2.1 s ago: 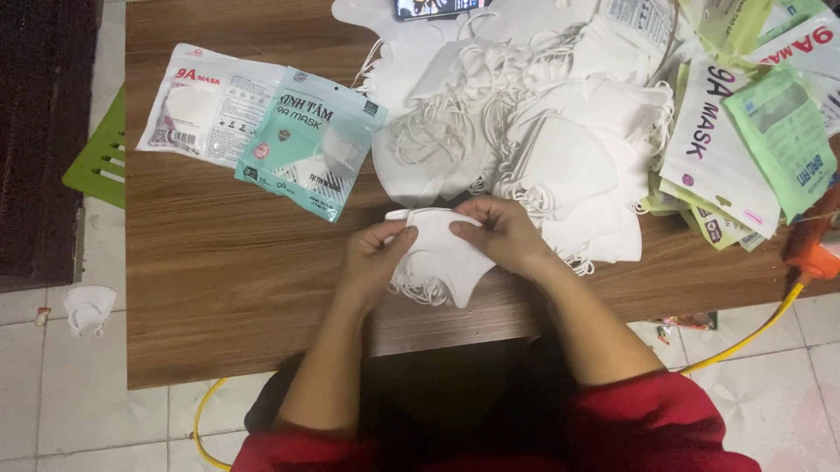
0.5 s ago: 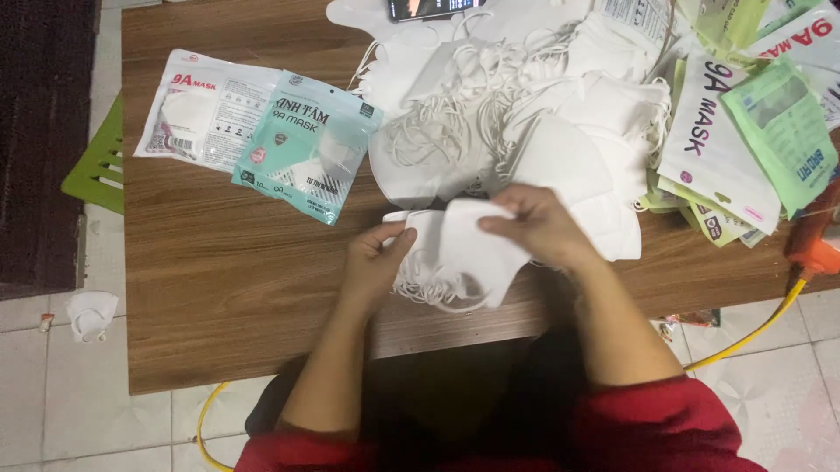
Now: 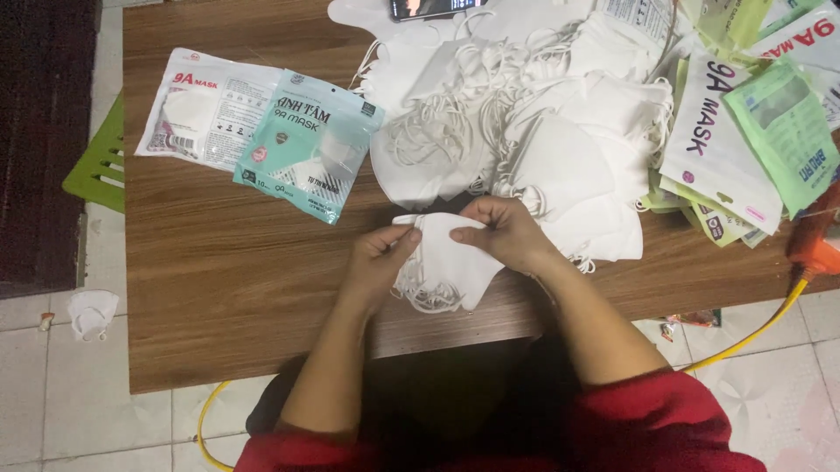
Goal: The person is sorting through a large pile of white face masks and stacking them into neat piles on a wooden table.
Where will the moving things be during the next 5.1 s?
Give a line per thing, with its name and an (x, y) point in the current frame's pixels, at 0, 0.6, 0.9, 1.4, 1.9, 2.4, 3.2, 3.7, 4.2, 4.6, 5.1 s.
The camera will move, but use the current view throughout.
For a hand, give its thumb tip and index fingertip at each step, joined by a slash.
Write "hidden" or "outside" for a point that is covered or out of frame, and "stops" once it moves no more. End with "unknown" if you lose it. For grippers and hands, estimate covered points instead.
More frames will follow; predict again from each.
white face mask: hidden hidden (544, 165) (543, 171) (459, 256) hidden hidden hidden hidden hidden hidden
left hand: (413, 237)/(418, 232) (416, 240)/(414, 233) (419, 240)/(417, 234) (414, 237)/(412, 231) (415, 235)/(415, 231) (423, 241)/(421, 233) (430, 245)/(427, 237) (431, 244)/(430, 237) (439, 245)/(437, 237) (443, 238)/(436, 231) (417, 226)/(417, 222)
right hand: (454, 238)/(458, 229) (519, 175)/(528, 168) (550, 176)/(591, 132) (572, 155)/(579, 151) (458, 230)/(461, 220) (455, 234)/(459, 225) (448, 241)/(448, 228) (552, 170)/(583, 132) (551, 174)/(581, 141) (556, 168)/(567, 156) (558, 174)/(587, 144)

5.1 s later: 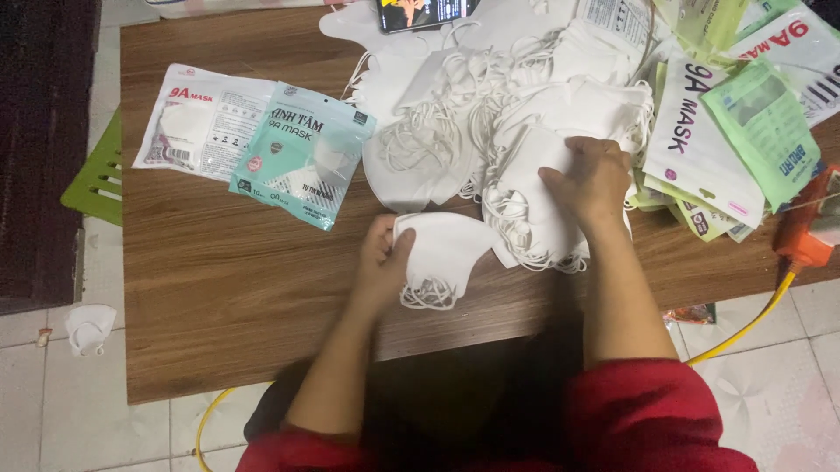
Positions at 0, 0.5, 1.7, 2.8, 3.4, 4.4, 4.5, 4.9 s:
stack of white face masks: (441, 256) (423, 244) (433, 261) (346, 213) (377, 221) (421, 255) stops
left hand: (411, 230)/(411, 226) (386, 222)/(390, 218) (403, 234)/(413, 228) (327, 220)/(328, 200) (357, 225)/(361, 206) (398, 236)/(400, 233) (394, 233)/(398, 232) (389, 230)/(394, 230)
right hand: (547, 176)/(574, 147) (546, 170)/(565, 150) (438, 231)/(446, 220) (430, 256)/(437, 222) (549, 181)/(559, 147) (442, 236)/(445, 224) (437, 238)/(443, 225) (529, 184)/(554, 147)

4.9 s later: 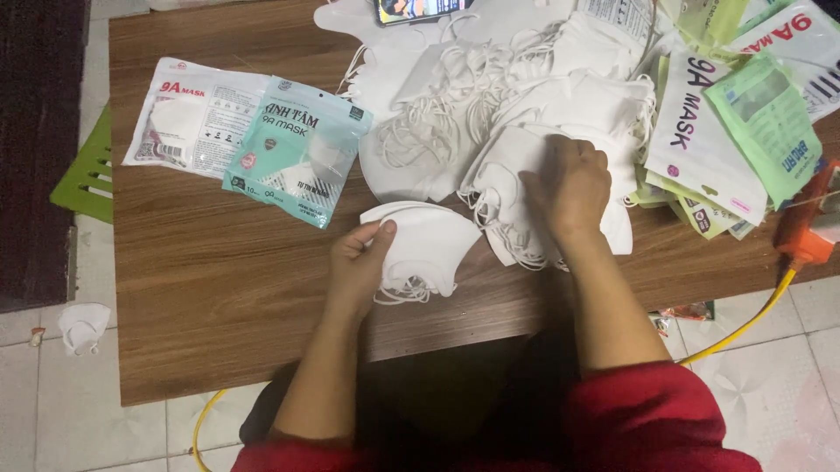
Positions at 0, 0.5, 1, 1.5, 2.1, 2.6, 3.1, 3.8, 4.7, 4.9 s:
white face mask: (514, 170) (515, 172) (516, 187) (446, 256) hidden hidden hidden hidden hidden hidden
white face mask: hidden hidden hidden (508, 172) (504, 182) (509, 178) (446, 250) hidden hidden hidden
white face mask: hidden hidden hidden hidden hidden hidden hidden (500, 176) (491, 211) (460, 253)
right hand: (530, 180)/(556, 142) (545, 173)/(546, 153) (540, 169)/(545, 156) (449, 233)/(450, 221) (529, 175)/(541, 150) (547, 155)/(554, 148) (458, 219)/(461, 214) (449, 223)/(454, 217) (512, 190)/(516, 177) (472, 221)/(470, 210)

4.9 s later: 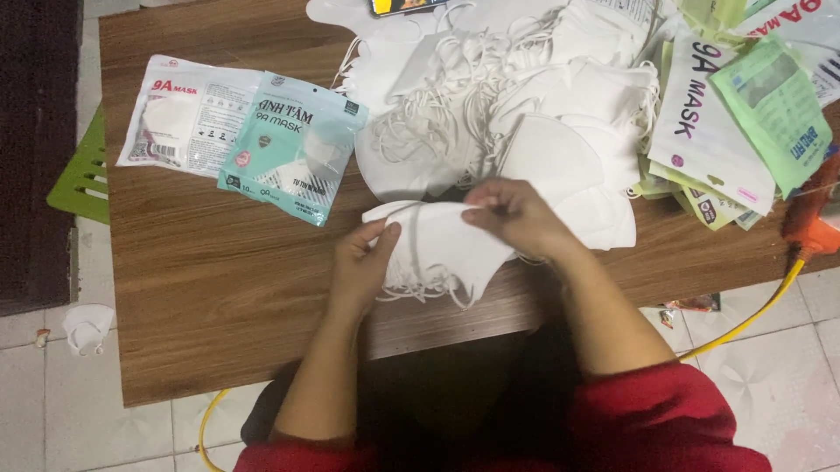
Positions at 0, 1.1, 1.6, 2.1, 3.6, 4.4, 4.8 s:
stack of white face masks: (409, 249) (430, 248) stops
white face mask: (549, 157) (549, 157) (529, 158) (534, 160) (549, 154) (450, 254) hidden
right hand: (469, 217)/(467, 205) (529, 165)/(564, 114) (534, 169)/(558, 125) (555, 151)/(564, 141) (576, 132)/(583, 129) (445, 229)/(445, 221) (510, 171)/(514, 156)

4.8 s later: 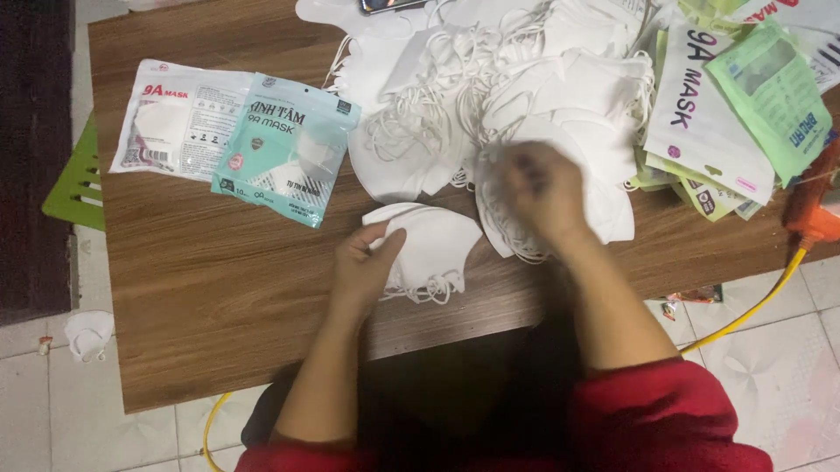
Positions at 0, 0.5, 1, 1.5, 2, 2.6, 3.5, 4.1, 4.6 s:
stack of white face masks: (429, 249) (435, 250) (418, 255) (440, 261) (454, 259) (449, 256) (450, 263) (412, 231) (347, 199)
white face mask: hidden (536, 161) (465, 260) (453, 261) hidden hidden hidden hidden hidden
white face mask: hidden hidden hidden (558, 190) (546, 194) (541, 197) (460, 266) hidden hidden
left hand: (399, 235)/(397, 230) (404, 235)/(401, 229) (406, 238)/(405, 231) (405, 234)/(410, 233) (422, 240)/(423, 234) (423, 231)/(424, 226) (433, 245)/(425, 221) (390, 238)/(392, 212) (328, 215)/(315, 193)
right hand: (504, 167)/(508, 153) (543, 152)/(547, 140) (459, 235)/(454, 227) (444, 235)/(442, 227) (556, 184)/(567, 152) (555, 164)/(559, 155) (439, 234)/(446, 222) (443, 204)/(445, 197) (433, 251)/(439, 199)

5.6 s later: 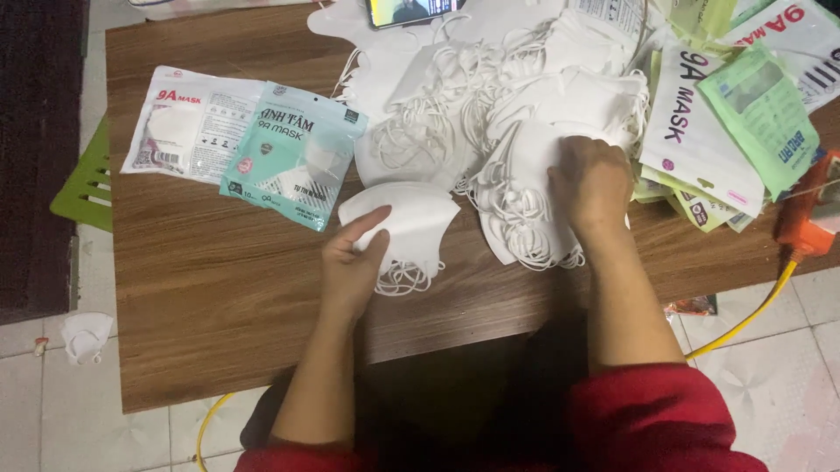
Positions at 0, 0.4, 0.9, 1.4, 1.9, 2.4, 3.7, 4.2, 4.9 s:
stack of white face masks: (404, 231) (408, 232) (409, 233) (408, 235) (424, 249) stops
white face mask: (535, 168) (535, 168) (537, 163) (540, 177) (438, 245) hidden hidden hidden hidden
white face mask: hidden hidden hidden hidden (540, 166) (540, 166) (446, 253) hidden hidden
left hand: (387, 234)/(387, 208) (390, 235)/(391, 210) (392, 233)/(391, 212) (394, 230)/(394, 211) (400, 229)/(407, 229) (395, 231)/(399, 230) (401, 231)/(411, 234) (395, 230)/(403, 230) (394, 229)/(402, 229)
right hand: (552, 175)/(567, 146) (554, 177)/(568, 147) (558, 174)/(575, 142) (562, 169)/(567, 158) (445, 236)/(447, 224) (538, 177)/(571, 131) (442, 226)/(450, 215) (485, 184)/(488, 176) (537, 181)/(560, 141)

